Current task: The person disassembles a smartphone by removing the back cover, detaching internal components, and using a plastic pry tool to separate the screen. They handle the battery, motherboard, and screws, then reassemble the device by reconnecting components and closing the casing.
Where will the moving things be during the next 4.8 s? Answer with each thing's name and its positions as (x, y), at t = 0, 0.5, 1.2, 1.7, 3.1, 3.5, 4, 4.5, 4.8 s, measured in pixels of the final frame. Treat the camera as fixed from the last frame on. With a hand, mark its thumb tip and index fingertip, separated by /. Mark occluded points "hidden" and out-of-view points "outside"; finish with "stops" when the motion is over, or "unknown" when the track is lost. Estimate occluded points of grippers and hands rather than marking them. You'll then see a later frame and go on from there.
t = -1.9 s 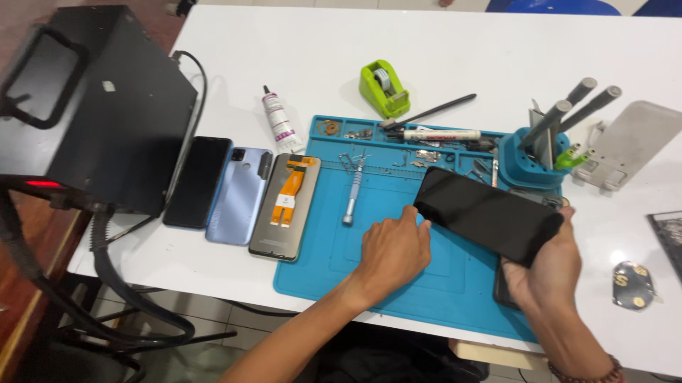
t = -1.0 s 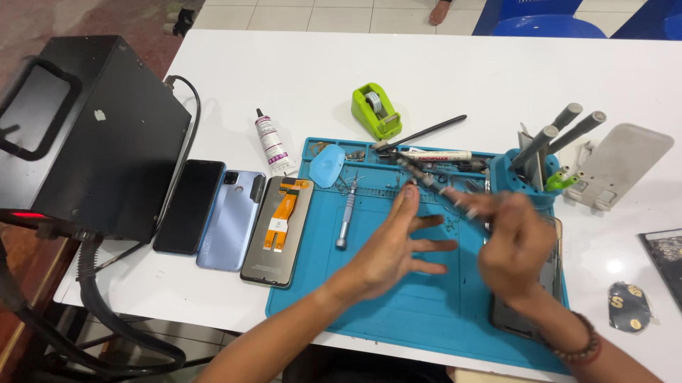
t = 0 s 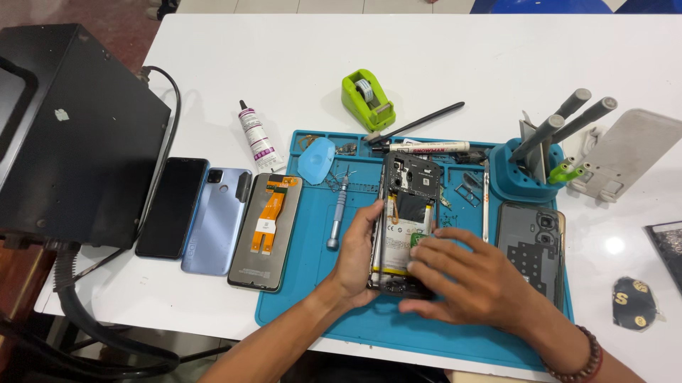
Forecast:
smartphone body with battery: (407, 226) (407, 244) (404, 249) (399, 253) (402, 257) (400, 260) (405, 257) (396, 268) (396, 268)
black phone midframe: (410, 220) (420, 240) (414, 251) (412, 256) (420, 254) (418, 244) (426, 229) (422, 232) (409, 228)
left hand: (378, 202)/(426, 214) (395, 212)/(435, 235) (391, 208)/(424, 232) (389, 221)/(409, 216) (396, 234)/(411, 230) (389, 239)/(396, 234) (385, 253)/(389, 222) (384, 232)/(385, 211) (391, 195)/(404, 199)
right hand: (402, 306)/(416, 266) (432, 234)/(451, 170) (432, 240)/(450, 192) (426, 250)/(437, 211) (435, 246)/(438, 215) (448, 223)/(439, 204) (466, 199)/(457, 194) (467, 201)/(453, 193) (448, 209)/(440, 198)

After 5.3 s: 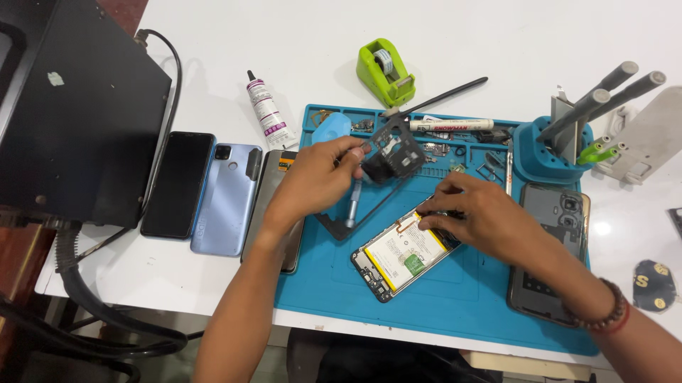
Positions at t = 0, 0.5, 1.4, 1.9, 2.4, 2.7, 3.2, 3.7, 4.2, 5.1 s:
black phone midframe: (371, 178) (370, 190) (393, 195) (401, 193) (400, 194) (425, 197) (431, 168) (429, 165) (425, 168) (424, 170)
left hand: (358, 151)/(366, 149) (364, 161)/(356, 154) (400, 169)/(405, 141) (411, 176)/(413, 164) (389, 137)/(393, 131) (415, 129)/(428, 115) (427, 174)/(435, 172) (433, 188)/(437, 192) (430, 190)/(435, 195) (431, 198)/(435, 197)
right hand: (426, 228)/(421, 209) (426, 219)/(428, 209) (457, 193)/(451, 176) (429, 185)/(431, 163) (436, 220)/(407, 142) (448, 198)/(439, 167) (467, 182)/(463, 166) (465, 190)/(461, 176) (461, 194)/(456, 181) (458, 199)/(453, 184)

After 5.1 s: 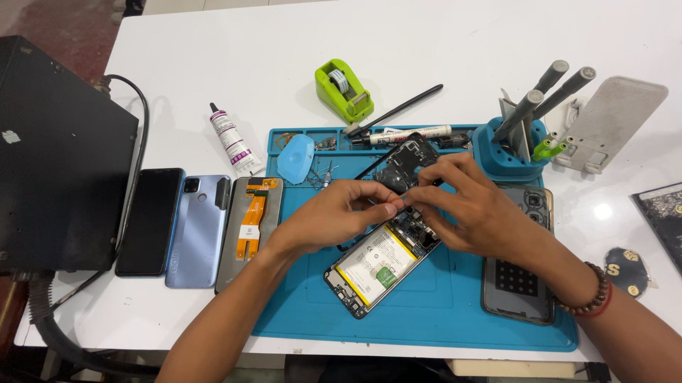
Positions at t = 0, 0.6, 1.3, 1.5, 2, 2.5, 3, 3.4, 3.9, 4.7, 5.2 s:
black phone midframe: (386, 185) (390, 194) (389, 193) (389, 192) (389, 193) (389, 194) (375, 161) (323, 134) (300, 117) (308, 122) (336, 124)
left hand: (395, 212)/(402, 211) (402, 219)/(404, 205) (399, 220)/(396, 215) (399, 218)/(395, 214) (399, 218)/(399, 212) (399, 218)/(400, 208) (367, 183)/(369, 175) (311, 136)/(325, 136) (291, 119)/(303, 119) (300, 121)/(314, 118) (332, 132)/(350, 123)
right hand: (422, 211)/(413, 196) (423, 214)/(415, 202) (418, 215)/(413, 199) (418, 215)/(413, 198) (416, 217)/(413, 202) (423, 212)/(416, 198) (414, 178)/(432, 147) (378, 109)/(377, 99) (352, 92)/(354, 96) (366, 99)/(376, 102) (348, 129)/(338, 116)

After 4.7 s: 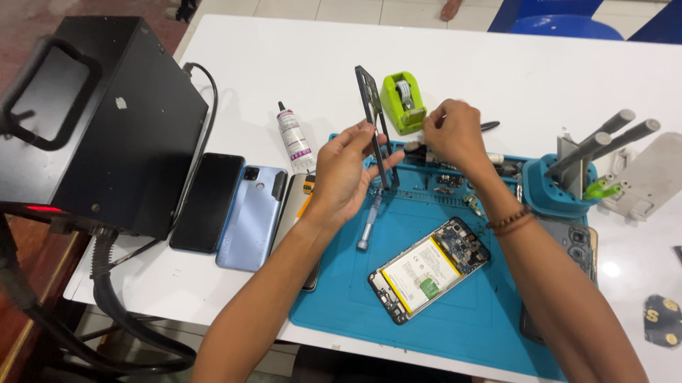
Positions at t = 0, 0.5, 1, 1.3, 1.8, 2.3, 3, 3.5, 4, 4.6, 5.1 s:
black phone midframe: (376, 128) (407, 133) (404, 129) (401, 128) (415, 123) (440, 118) (486, 150) (485, 167) (502, 171) (475, 148) (481, 165)
left hand: (370, 126)/(380, 125) (403, 140)/(417, 135) (409, 146)/(418, 133) (410, 147)/(418, 133) (417, 152)/(421, 138) (427, 156)/(434, 142) (442, 207)/(439, 131) (447, 226)/(439, 151) (471, 237)/(454, 150) (480, 209)/(434, 139) (465, 191)/(464, 163)
right hand: (425, 116)/(432, 120) (423, 139)/(413, 126) (425, 136)/(422, 122) (423, 137)/(422, 122) (426, 133)/(447, 91) (445, 137)/(478, 63) (532, 125)/(557, 62) (513, 184)/(547, 113) (488, 217)/(570, 121) (523, 171)/(543, 131) (509, 177)/(516, 165)

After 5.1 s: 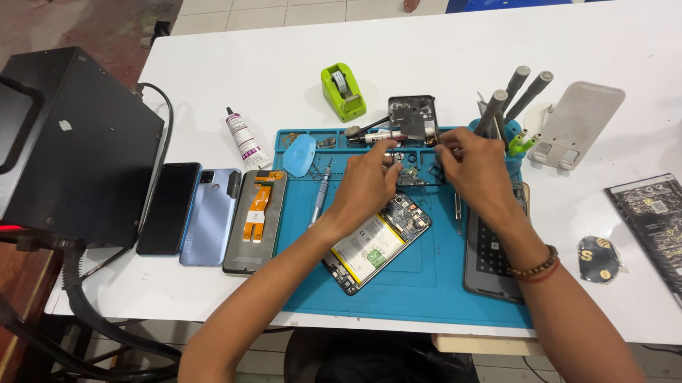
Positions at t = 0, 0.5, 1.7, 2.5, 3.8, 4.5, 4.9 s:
silver-blue precision screwdriver: (321, 197) (321, 197) (315, 197) (351, 134) (288, 151) (290, 166) (291, 168)
left hand: (399, 166)/(395, 141) (398, 219)/(371, 183) (326, 211)/(311, 200) (363, 139)/(351, 105) (319, 165)/(295, 115) (330, 204)/(318, 151) (331, 207)/(320, 157)
right hand: (437, 147)/(442, 135) (433, 148)/(436, 141) (421, 153)/(425, 145) (399, 181)/(398, 173) (391, 271)/(374, 209) (390, 273)/(378, 215) (393, 272)/(377, 218)

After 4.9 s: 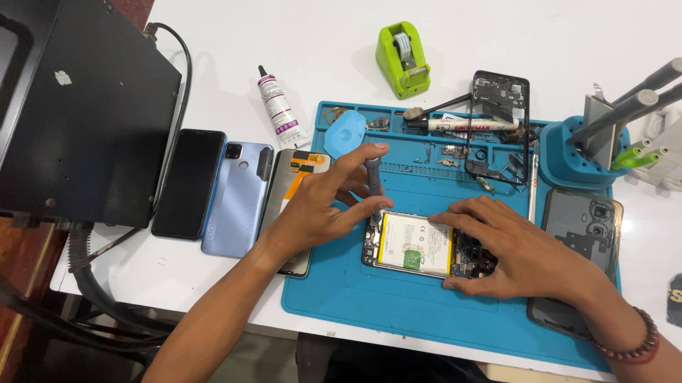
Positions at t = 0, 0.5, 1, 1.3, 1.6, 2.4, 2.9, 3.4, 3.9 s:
silver-blue precision screwdriver: (375, 183) (375, 183) (383, 219) (385, 220) (384, 220) (381, 216) (380, 213) (379, 200) (351, 141)
left hand: (386, 209)/(382, 145) (385, 210)/(381, 145) (399, 239)/(405, 194) (397, 241)/(410, 197) (393, 243)/(407, 195) (390, 239)/(403, 193) (386, 237)/(396, 192) (383, 223)/(383, 156) (358, 173)/(345, 135)

